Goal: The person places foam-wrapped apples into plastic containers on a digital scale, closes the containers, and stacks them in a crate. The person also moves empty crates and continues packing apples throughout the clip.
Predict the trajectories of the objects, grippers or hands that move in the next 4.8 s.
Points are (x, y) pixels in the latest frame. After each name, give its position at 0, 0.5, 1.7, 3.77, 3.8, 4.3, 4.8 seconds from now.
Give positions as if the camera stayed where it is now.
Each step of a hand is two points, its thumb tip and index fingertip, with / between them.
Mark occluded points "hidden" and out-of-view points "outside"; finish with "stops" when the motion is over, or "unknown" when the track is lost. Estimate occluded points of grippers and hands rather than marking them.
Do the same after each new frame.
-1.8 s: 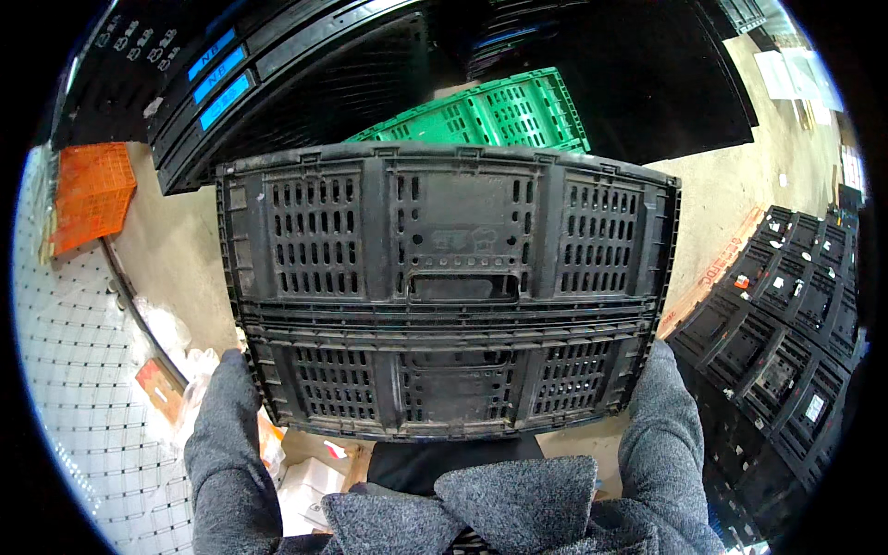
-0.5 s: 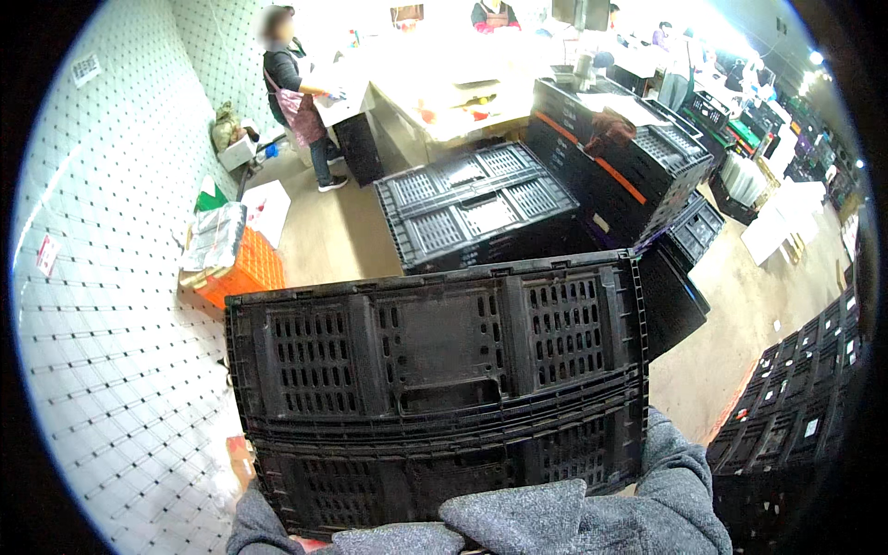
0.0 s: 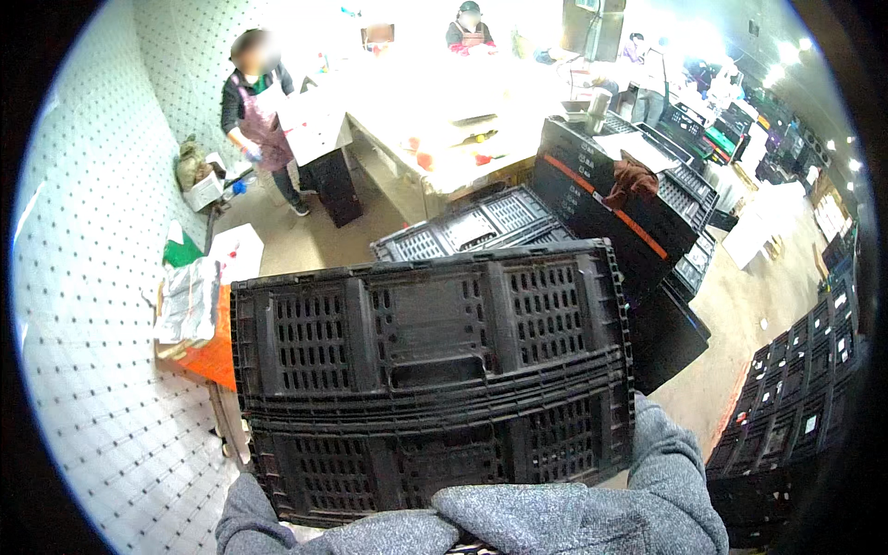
black folding crate: (436, 391) (457, 272) (517, 241) (521, 236) (519, 231) (495, 201) (545, 243)
left hand: (215, 266)/(227, 272) (364, 339)/(367, 346) (414, 206)/(426, 205) (376, 248)/(404, 235) (367, 228)/(399, 212) (344, 172)/(365, 133) (328, 177)/(358, 144)
right hand: (609, 326)/(595, 339) (597, 262)/(625, 262) (561, 291)/(558, 294) (592, 208)/(614, 178) (571, 214)/(592, 181) (435, 213)/(466, 225) (509, 193)/(534, 187)

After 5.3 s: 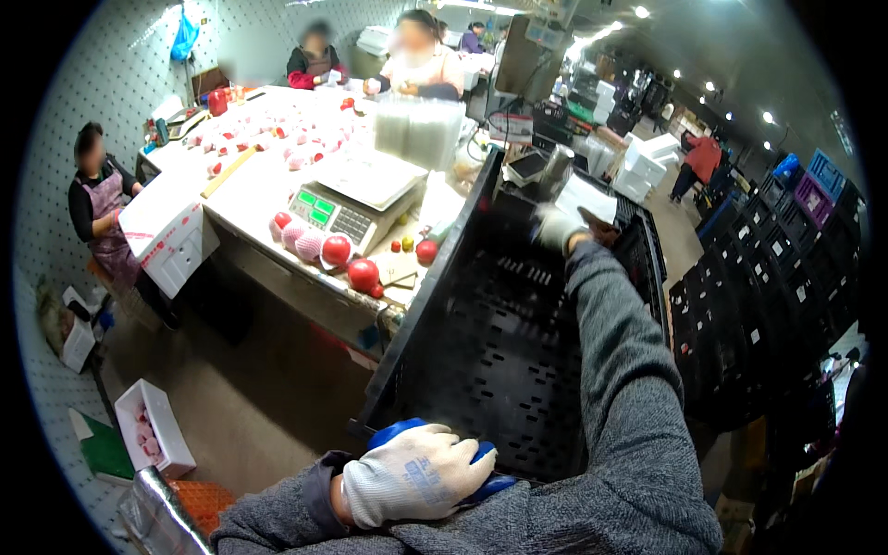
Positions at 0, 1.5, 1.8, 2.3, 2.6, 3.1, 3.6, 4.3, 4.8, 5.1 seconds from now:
black folding crate: (506, 326) (532, 320) (526, 275) stops
clear plastic clamshell container: hidden hidden hidden hidden (429, 116) (442, 93) (353, 171) stops
foam-wrapped red fruit: hidden hidden hidden hidden (289, 149) (289, 149) (289, 149) (295, 145) (342, 168) (341, 167)
left hand: (469, 490)/(490, 456) (305, 417)/(314, 387) (255, 379)/(264, 355) (244, 306)/(247, 294) (251, 257)/(252, 245) (269, 230)/(271, 222) (282, 183)/(283, 161) (292, 151)/(297, 148) (285, 181)/(290, 169) (266, 167)/(262, 158)
right hand: (539, 228)/(540, 217) (475, 190)/(461, 175) (372, 160)/(378, 150) (400, 102)/(415, 101) (407, 116)/(417, 116) (435, 101)/(431, 99) (337, 185)/(343, 171) (277, 157)/(301, 136) (343, 175)/(364, 158) (341, 183)/(357, 162)

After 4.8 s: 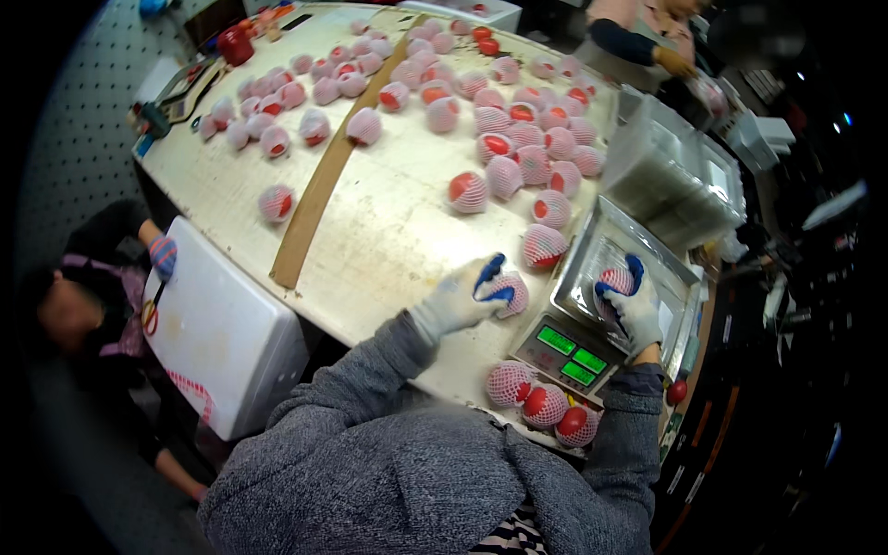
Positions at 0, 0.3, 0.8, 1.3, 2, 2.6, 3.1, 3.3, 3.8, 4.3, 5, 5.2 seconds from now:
clear plastic clamshell container: (631, 277) (631, 277) (631, 277) (631, 277) (631, 277) (631, 277) (633, 298) (640, 295) (618, 282) (662, 316) (787, 442) (768, 431)
foam-wrapped red fruit: (616, 287) (621, 295) (617, 307) (619, 301) (621, 306) (625, 302) (629, 309) (629, 309) (626, 301) (649, 320) hidden hidden
foam-wrapped red fruit: (443, 115) (443, 115) (488, 104) (466, 118) (637, 266) (640, 263) (645, 268) (645, 268) (643, 261) (676, 286) hidden hidden
foam-wrapped red fruit: (587, 160) (587, 160) (587, 160) (587, 160) (587, 160) (593, 134) (612, 268) (612, 268) (596, 260) hidden hidden hidden
left hand: (500, 296)/(494, 253) (412, 217)/(389, 186) (497, 130)/(487, 100) (485, 119)/(467, 100) (616, 207)/(608, 183) (596, 154)/(584, 122) (605, 222)/(606, 194) (578, 199)/(576, 180) (600, 216)/(600, 221) (617, 249)/(627, 251) (603, 343)/(618, 318) (574, 341)/(582, 318)
right hand: (607, 289)/(635, 253) (608, 309)/(632, 269) (603, 327)/(632, 288) (608, 313)/(632, 285) (609, 301)/(646, 272) (610, 301)/(645, 273) (658, 337)/(679, 323) (668, 376)/(651, 374) (577, 307)/(561, 311) (641, 365)/(621, 350) (800, 465)/(797, 449) (784, 439)/(776, 435)

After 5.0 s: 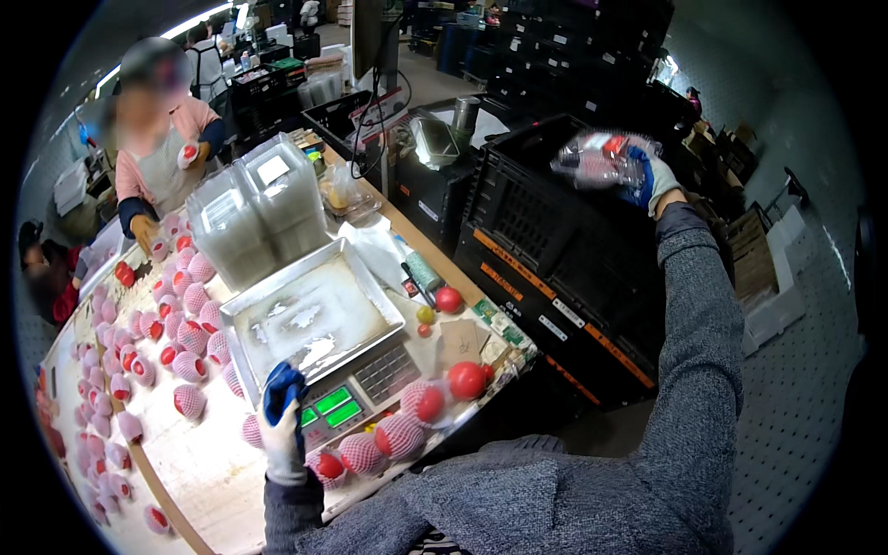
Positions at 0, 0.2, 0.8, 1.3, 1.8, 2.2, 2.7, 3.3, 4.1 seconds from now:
clear plastic clamshell container: (604, 160) (583, 180) hidden hidden hidden hidden hidden hidden hidden
clear plastic clamshell container: hidden hidden (236, 194) (240, 188) (237, 152) (295, 329) stops
foam-wrapped red fruit: (188, 367) (188, 367) (188, 367) (188, 367) (188, 367) (188, 367) (187, 361) (204, 365) (288, 357)
left hand: (295, 398)/(285, 370) (284, 419)/(275, 399) (280, 449)/(265, 441) (295, 490)/(291, 495) (294, 491)/(292, 498) (295, 491)/(291, 496) (202, 361)/(182, 339) (207, 390)/(195, 354) (296, 501)/(280, 496)
right hand: (637, 147)/(615, 148) (599, 163)/(590, 172) (464, 131)/(450, 110) (249, 198)/(250, 191) (272, 160)/(265, 158) (328, 348)/(309, 336) (331, 448)/(300, 415) (264, 424)/(255, 376) (289, 389)/(268, 344)

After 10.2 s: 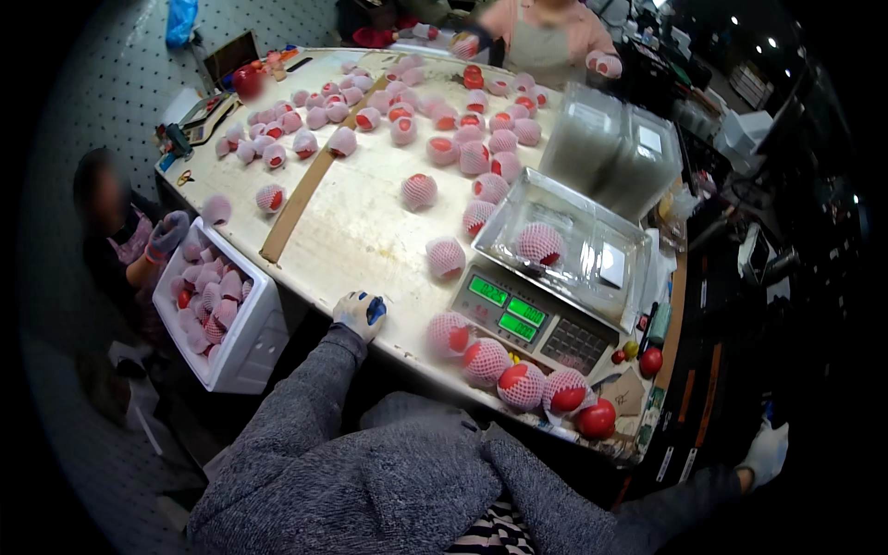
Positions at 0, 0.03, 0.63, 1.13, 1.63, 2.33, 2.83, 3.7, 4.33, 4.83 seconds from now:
foam-wrapped red fruit: hidden hidden hidden (381, 127) (381, 127) (381, 127) (381, 127) (381, 127) (352, 124) (590, 221)
left hand: (381, 311)/(373, 306) (381, 311)/(373, 305) (382, 315)/(376, 305) (388, 318)/(384, 310) (392, 293)/(394, 276) (393, 156)/(386, 131) (320, 170)/(320, 156) (364, 126)/(356, 112) (358, 130)/(350, 116) (393, 259)/(396, 208)
right hand: (770, 426)/(783, 424) (770, 426)/(782, 425) (772, 430)/(790, 429) (781, 430)/(801, 428) (509, 305)/(521, 263) (403, 284)/(414, 259) (380, 275)/(389, 256) (382, 271)/(393, 259) (381, 232)/(389, 214) (555, 208)/(597, 198)

